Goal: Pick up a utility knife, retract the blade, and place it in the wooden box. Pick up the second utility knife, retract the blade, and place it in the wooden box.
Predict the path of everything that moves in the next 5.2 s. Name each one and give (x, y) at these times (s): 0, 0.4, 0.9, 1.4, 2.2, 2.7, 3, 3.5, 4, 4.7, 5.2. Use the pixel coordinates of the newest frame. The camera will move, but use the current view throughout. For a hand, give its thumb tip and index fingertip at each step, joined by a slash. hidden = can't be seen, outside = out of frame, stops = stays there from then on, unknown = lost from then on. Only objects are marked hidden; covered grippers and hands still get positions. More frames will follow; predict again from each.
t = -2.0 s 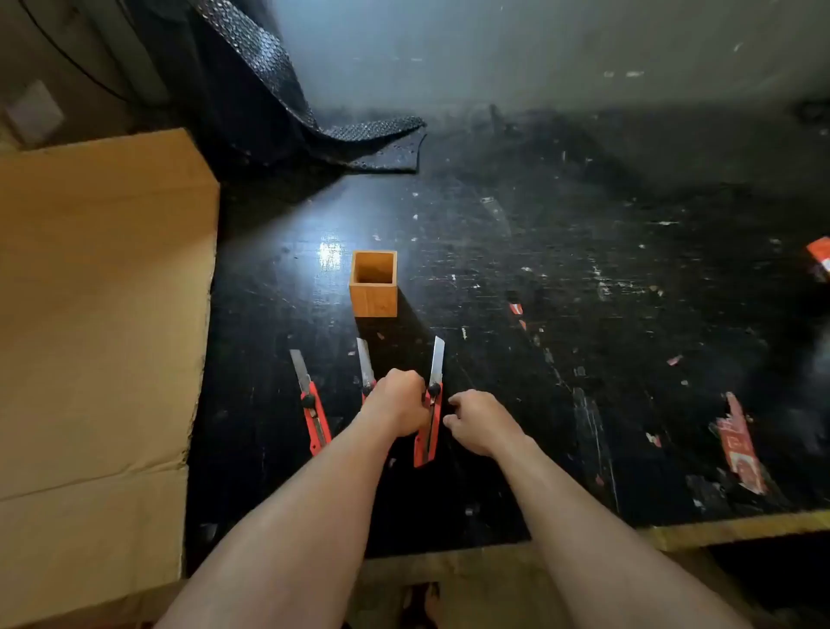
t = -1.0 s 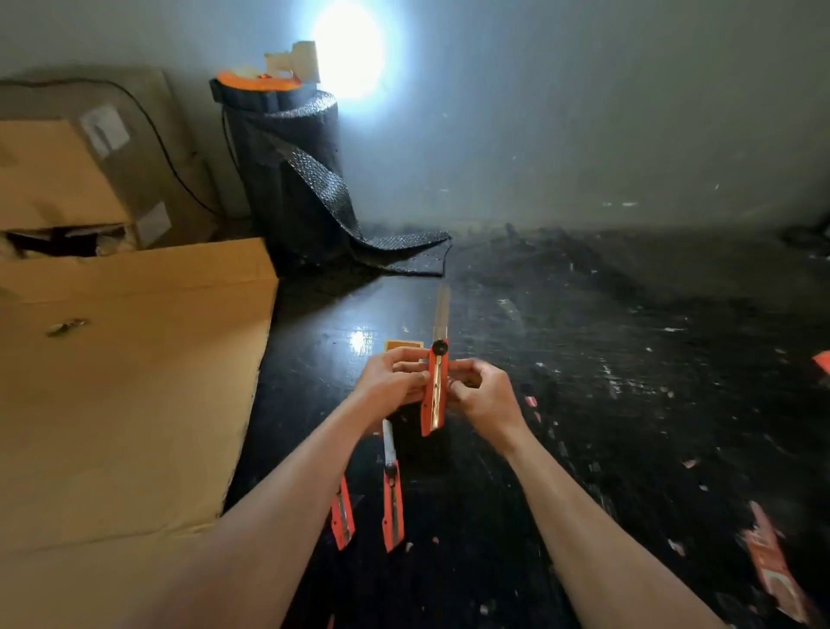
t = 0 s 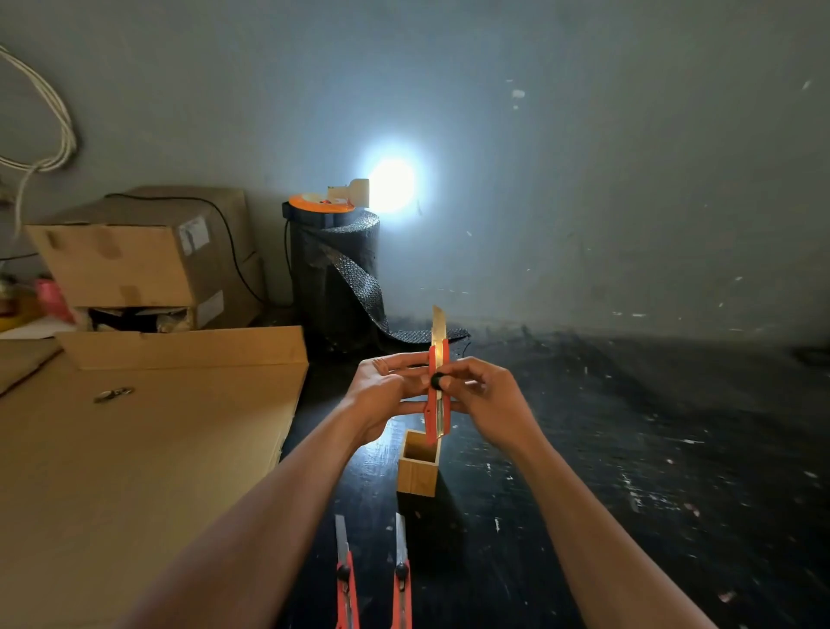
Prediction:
red utility knife: (438, 384) (437, 378) (442, 373) (442, 369) (444, 368) (439, 383) (435, 401) (423, 424) (424, 429) (428, 442) (428, 442)
left hand: (427, 381)/(436, 361) (429, 370)/(433, 352) (433, 366)/(439, 346) (432, 363)/(434, 342) (435, 361)/(436, 341) (429, 386)/(434, 369) (428, 442)/(408, 406) (428, 460)/(420, 437) (428, 459)/(418, 436) (397, 579)/(396, 564) (404, 595)/(405, 577)
right hand: (444, 380)/(438, 372) (437, 410)/(432, 400) (435, 407)/(443, 390) (439, 405)/(436, 390) (441, 404)/(440, 384) (440, 380)/(445, 364) (440, 405)/(441, 400) (427, 428)/(426, 427) (435, 429)/(439, 420) (417, 571)/(420, 554) (411, 596)/(409, 581)

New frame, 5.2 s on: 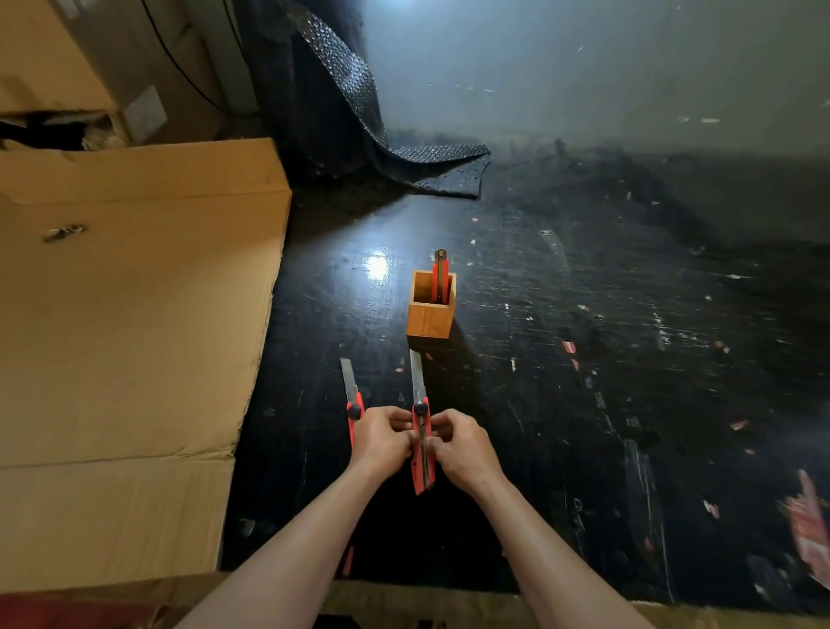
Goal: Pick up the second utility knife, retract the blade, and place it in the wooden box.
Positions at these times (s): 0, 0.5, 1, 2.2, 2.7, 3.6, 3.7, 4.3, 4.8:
red utility knife: (421, 434) (441, 335) (462, 247) (478, 224) (489, 197) (482, 202) (481, 204) (456, 236) (441, 240)
left hand: (417, 434)/(418, 417) (430, 342)/(432, 314) (449, 259)/(459, 226) (466, 224)/(480, 176) (472, 198)/(472, 145) (464, 201)/(462, 148) (464, 205)/(463, 151) (442, 240)/(447, 195) (431, 288)/(406, 256)
right hand: (424, 436)/(422, 423) (451, 343)/(452, 323) (482, 214)/(470, 183) (480, 277)/(473, 260) (472, 258)/(487, 224) (482, 267)/(473, 235) (471, 267)/(476, 240) (458, 227)/(466, 199) (443, 229)/(450, 224)

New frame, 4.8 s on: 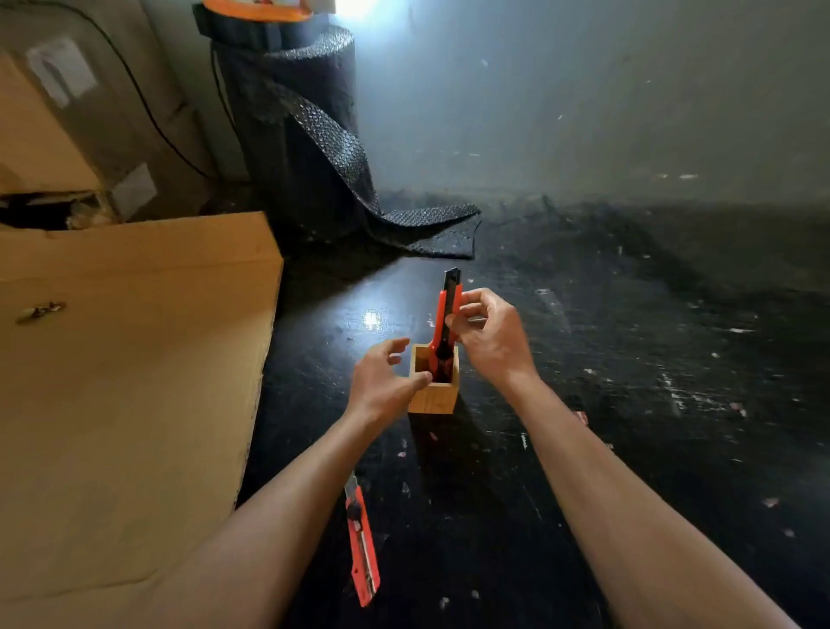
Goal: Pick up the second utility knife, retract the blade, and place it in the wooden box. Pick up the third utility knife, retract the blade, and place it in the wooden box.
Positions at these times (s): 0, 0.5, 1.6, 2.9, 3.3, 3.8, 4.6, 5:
red utility knife: (445, 324) (425, 355) stops
red utility knife: (361, 538) (361, 538) (356, 542) (472, 411) (486, 367) (483, 344) (494, 320) (497, 314)
left hand: (435, 372)/(407, 335) (425, 382)/(419, 347) (352, 545)/(356, 537) (450, 436)/(461, 381) (464, 393)/(476, 329) (460, 358)/(466, 296) (469, 339)/(468, 280) (469, 337)/(475, 272)
right hand: (447, 313)/(453, 306) (429, 352)/(427, 351) (381, 527)/(382, 509) (486, 387)/(477, 342) (489, 379)/(471, 361) (486, 400)/(469, 359) (487, 382)/(483, 345) (494, 379)/(485, 348)

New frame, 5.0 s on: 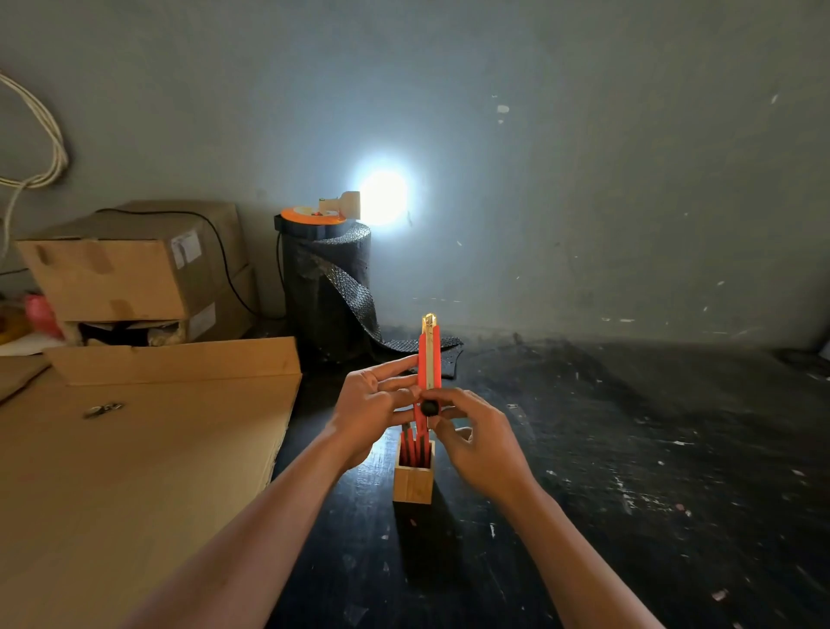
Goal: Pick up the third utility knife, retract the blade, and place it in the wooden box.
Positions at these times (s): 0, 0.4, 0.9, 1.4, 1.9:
red utility knife: (429, 375) (432, 380) (424, 403) (421, 421) (423, 449)
left hand: (419, 393)/(424, 359) (425, 404)/(426, 369) (414, 426)/(421, 396) (409, 456)/(390, 433) (406, 464)/(399, 441)
right hand: (432, 417)/(424, 393) (423, 421)/(439, 416) (423, 387)/(424, 379) (425, 411)/(427, 410) (429, 441)/(426, 440)

